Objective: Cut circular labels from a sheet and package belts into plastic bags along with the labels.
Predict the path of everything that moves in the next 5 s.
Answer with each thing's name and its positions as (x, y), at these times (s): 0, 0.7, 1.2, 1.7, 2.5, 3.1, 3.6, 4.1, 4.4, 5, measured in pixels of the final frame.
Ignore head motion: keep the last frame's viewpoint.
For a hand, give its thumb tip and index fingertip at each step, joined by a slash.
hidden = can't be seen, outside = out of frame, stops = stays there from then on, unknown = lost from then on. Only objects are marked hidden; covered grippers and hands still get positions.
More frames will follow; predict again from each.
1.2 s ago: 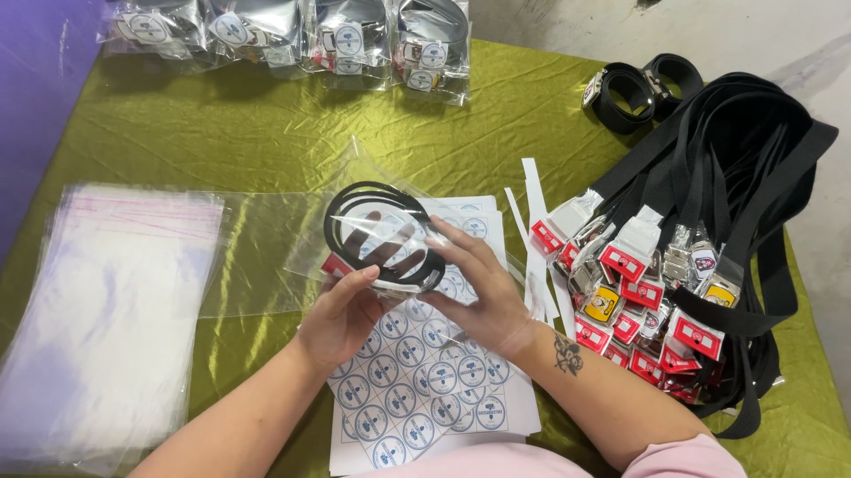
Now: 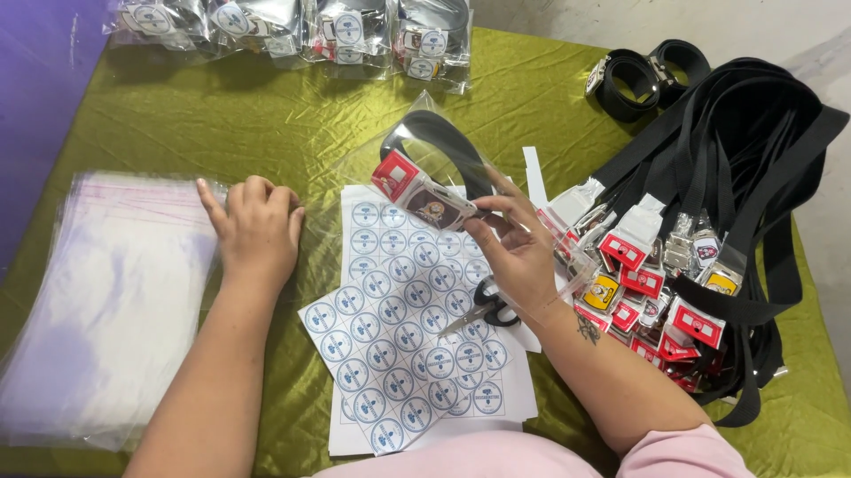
coiled black belt in clear bag: (432, 173) (401, 219) (375, 191) (357, 195) stops
empty clear plastic bag: (233, 239) (206, 259) stops
black-handled scissors: (484, 309) (484, 309) (484, 309) (480, 305) (463, 280) (486, 317) (469, 381) (465, 382) stops
small cut piece of round labels: (455, 360) (455, 360) (455, 360) (455, 360) (444, 352) (416, 269) (419, 312) (432, 328) stops
left hand: (299, 217)/(289, 206) (251, 213)/(216, 167) (368, 257)/(366, 202) (408, 300)/(380, 250) (433, 361)/(435, 336) (407, 286)/(407, 272) (411, 321)/(397, 324) (427, 335)/(414, 340) stops
right hand: (463, 227)/(469, 209) (434, 248)/(432, 229) (479, 228)/(461, 207) (505, 308)/(494, 291) (476, 297)/(476, 276) (468, 341)/(470, 319) (467, 415)/(470, 403) (460, 407)/(458, 404) (468, 410)/(461, 401) (460, 407)/(472, 399)

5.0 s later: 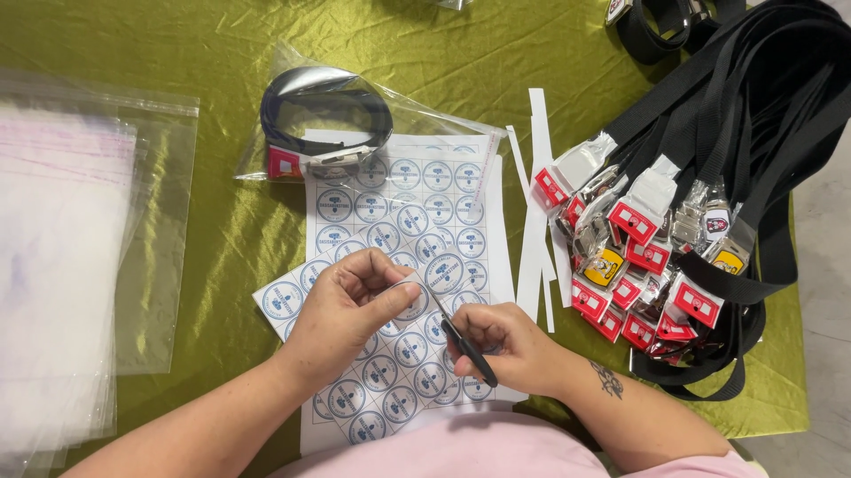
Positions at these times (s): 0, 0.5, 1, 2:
black-handled scissors: (457, 337) (473, 336) (477, 336) (482, 290)
small cut piece of round labels: (425, 285) (425, 296) (428, 307) (426, 255)
left hand: (413, 289)/(400, 290) (414, 305)/(429, 295) (426, 319)/(448, 273) (420, 290)/(428, 237)
right hand: (452, 368)/(462, 356) (462, 366)/(485, 351) (471, 369)/(499, 350) (488, 315)/(499, 283)

